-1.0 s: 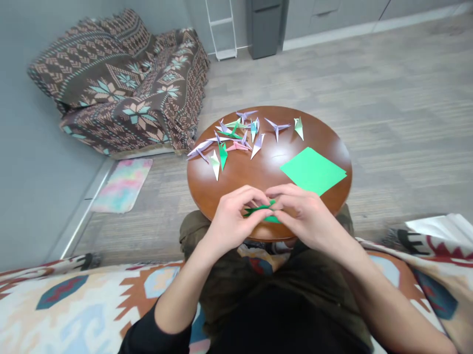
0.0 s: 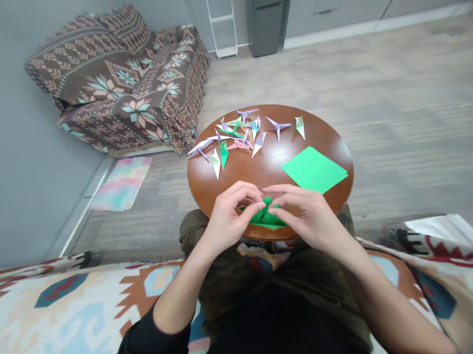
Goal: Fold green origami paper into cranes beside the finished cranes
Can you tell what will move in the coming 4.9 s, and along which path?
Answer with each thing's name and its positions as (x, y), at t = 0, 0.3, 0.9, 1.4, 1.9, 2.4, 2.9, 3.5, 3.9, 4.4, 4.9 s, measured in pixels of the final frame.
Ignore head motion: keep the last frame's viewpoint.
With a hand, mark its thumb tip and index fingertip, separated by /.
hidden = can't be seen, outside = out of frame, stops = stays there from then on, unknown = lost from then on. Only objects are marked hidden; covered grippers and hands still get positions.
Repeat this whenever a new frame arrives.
partly folded green origami paper: (265, 213) (266, 210) (265, 212) (265, 214) (264, 214) (264, 217) (268, 216) (266, 218) (266, 222) (266, 220) (267, 200)
left hand: (266, 204)/(263, 208) (271, 210)/(270, 212) (274, 212)/(274, 212) (269, 205)/(270, 213) (271, 213)/(270, 209) (268, 207)/(266, 212) (269, 209)/(270, 212) (269, 209)/(268, 213) (270, 209)/(271, 213) (272, 212)/(272, 215) (264, 214)/(263, 198)
right hand: (273, 208)/(269, 214) (268, 209)/(268, 217) (269, 212)/(272, 223) (266, 215)/(271, 224) (268, 214)/(273, 225) (266, 213)/(265, 222) (268, 213)/(267, 219) (268, 216)/(266, 222) (267, 220)/(263, 228) (265, 213)/(262, 220) (266, 202)/(264, 199)

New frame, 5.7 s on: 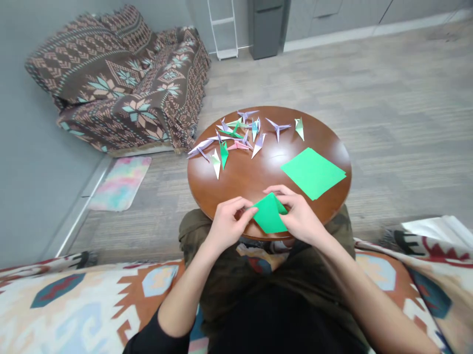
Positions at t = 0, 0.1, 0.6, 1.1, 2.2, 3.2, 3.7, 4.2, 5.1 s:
partly folded green origami paper: (269, 213) (269, 212) (257, 200) (263, 199) (256, 212) (255, 202) (259, 204) (265, 211) (266, 212)
left hand: (258, 209)/(256, 215) (257, 207)/(254, 214) (247, 202)/(244, 205) (255, 204)/(247, 197) (248, 194)/(252, 201) (259, 212)/(261, 199) (258, 210)/(258, 193) (260, 208)/(257, 199) (260, 204)/(262, 202)
right hand: (260, 213)/(264, 215) (262, 212)/(266, 215) (279, 194)/(278, 188) (270, 198)/(276, 202) (263, 211)/(274, 214) (265, 210)/(263, 216) (269, 204)/(264, 205) (266, 207)/(267, 208) (267, 202)/(267, 204)

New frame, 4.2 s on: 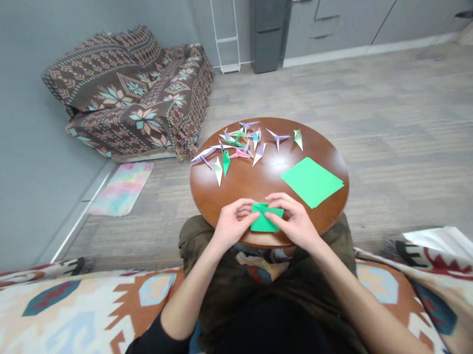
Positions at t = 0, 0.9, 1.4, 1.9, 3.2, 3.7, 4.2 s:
left hand: (261, 215)/(258, 206) (261, 211)/(263, 209) (266, 217)/(270, 214) (270, 217)/(271, 222) (275, 224)/(269, 229) (274, 225)/(274, 224) (263, 210)/(267, 216)
right hand: (267, 214)/(268, 215) (267, 209)/(268, 211) (268, 211)/(270, 211) (269, 212)/(271, 207) (265, 217)/(273, 222) (271, 207)/(274, 215) (271, 209)/(273, 202)

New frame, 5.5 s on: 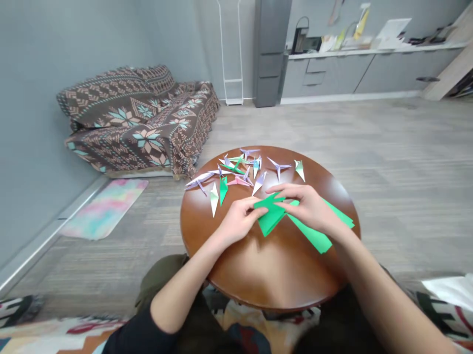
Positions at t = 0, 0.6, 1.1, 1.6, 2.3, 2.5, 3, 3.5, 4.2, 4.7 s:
partly folded green origami paper: (271, 213) (270, 211) (269, 212) (267, 210) (270, 227) (270, 227) (272, 226) (271, 229) (268, 227) (274, 225)
left hand: (269, 209)/(272, 212) (267, 210)/(270, 197) (266, 211)/(270, 200) (265, 210)/(266, 202) (271, 213)/(268, 216) (268, 210)/(265, 214) (268, 206)/(264, 210) (267, 214)/(266, 216) (265, 204)/(265, 205) (269, 214)/(267, 215)
right hand: (273, 204)/(268, 205) (270, 205)/(270, 205) (270, 204)/(268, 205) (272, 203)/(269, 203) (263, 215)/(267, 224) (264, 219)/(263, 225) (265, 220)/(265, 228) (265, 219)/(263, 224) (266, 219)/(264, 225) (266, 215)/(263, 219)

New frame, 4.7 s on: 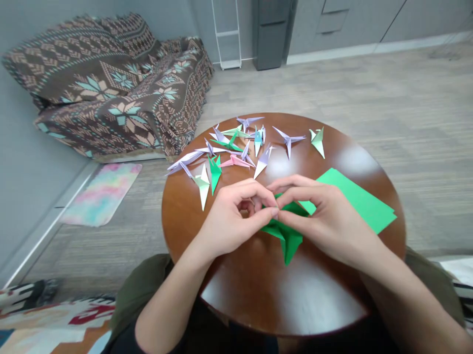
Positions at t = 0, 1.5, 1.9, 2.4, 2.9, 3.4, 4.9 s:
partly folded green origami paper: (287, 229) (283, 226) (278, 220) (271, 200) (261, 206) (261, 212) (271, 209)
left hand: (280, 212)/(277, 213) (275, 211)/(276, 217) (276, 207)/(273, 179) (269, 194)/(260, 183) (264, 196)/(261, 176) (267, 211)/(268, 196) (258, 208)/(256, 207)
right hand: (275, 212)/(271, 219) (279, 218)/(282, 230) (280, 217)/(278, 226) (283, 193)/(279, 197) (276, 203)/(278, 208) (278, 211)/(282, 216) (285, 206)/(290, 213)

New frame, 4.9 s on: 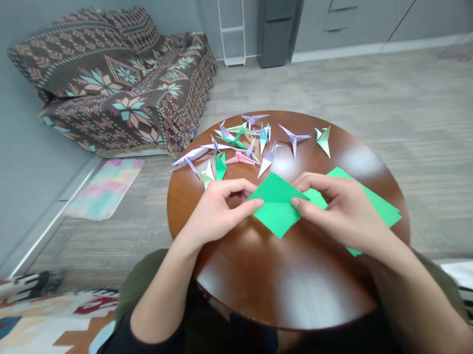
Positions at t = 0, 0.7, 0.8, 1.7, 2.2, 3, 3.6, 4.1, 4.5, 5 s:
partly folded green origami paper: (277, 205) (268, 219) (262, 212) (281, 225) (281, 228) (289, 216) (276, 205) (268, 202) (267, 201) (266, 205)
left hand: (265, 203)/(263, 203) (273, 211)/(263, 216) (267, 208)/(257, 213) (277, 203)/(279, 211) (280, 208)/(277, 214) (285, 218)/(283, 217) (280, 205)/(275, 201) (281, 203)/(268, 197) (271, 195)/(267, 191) (266, 193)/(265, 192)
right hand: (291, 202)/(296, 209) (288, 218)/(294, 223) (293, 209)/(299, 215) (280, 206)/(285, 216) (282, 204)/(288, 215) (279, 206)/(292, 202) (284, 212)/(278, 199) (283, 196)/(289, 192) (283, 198)/(288, 199) (279, 201)/(284, 208)

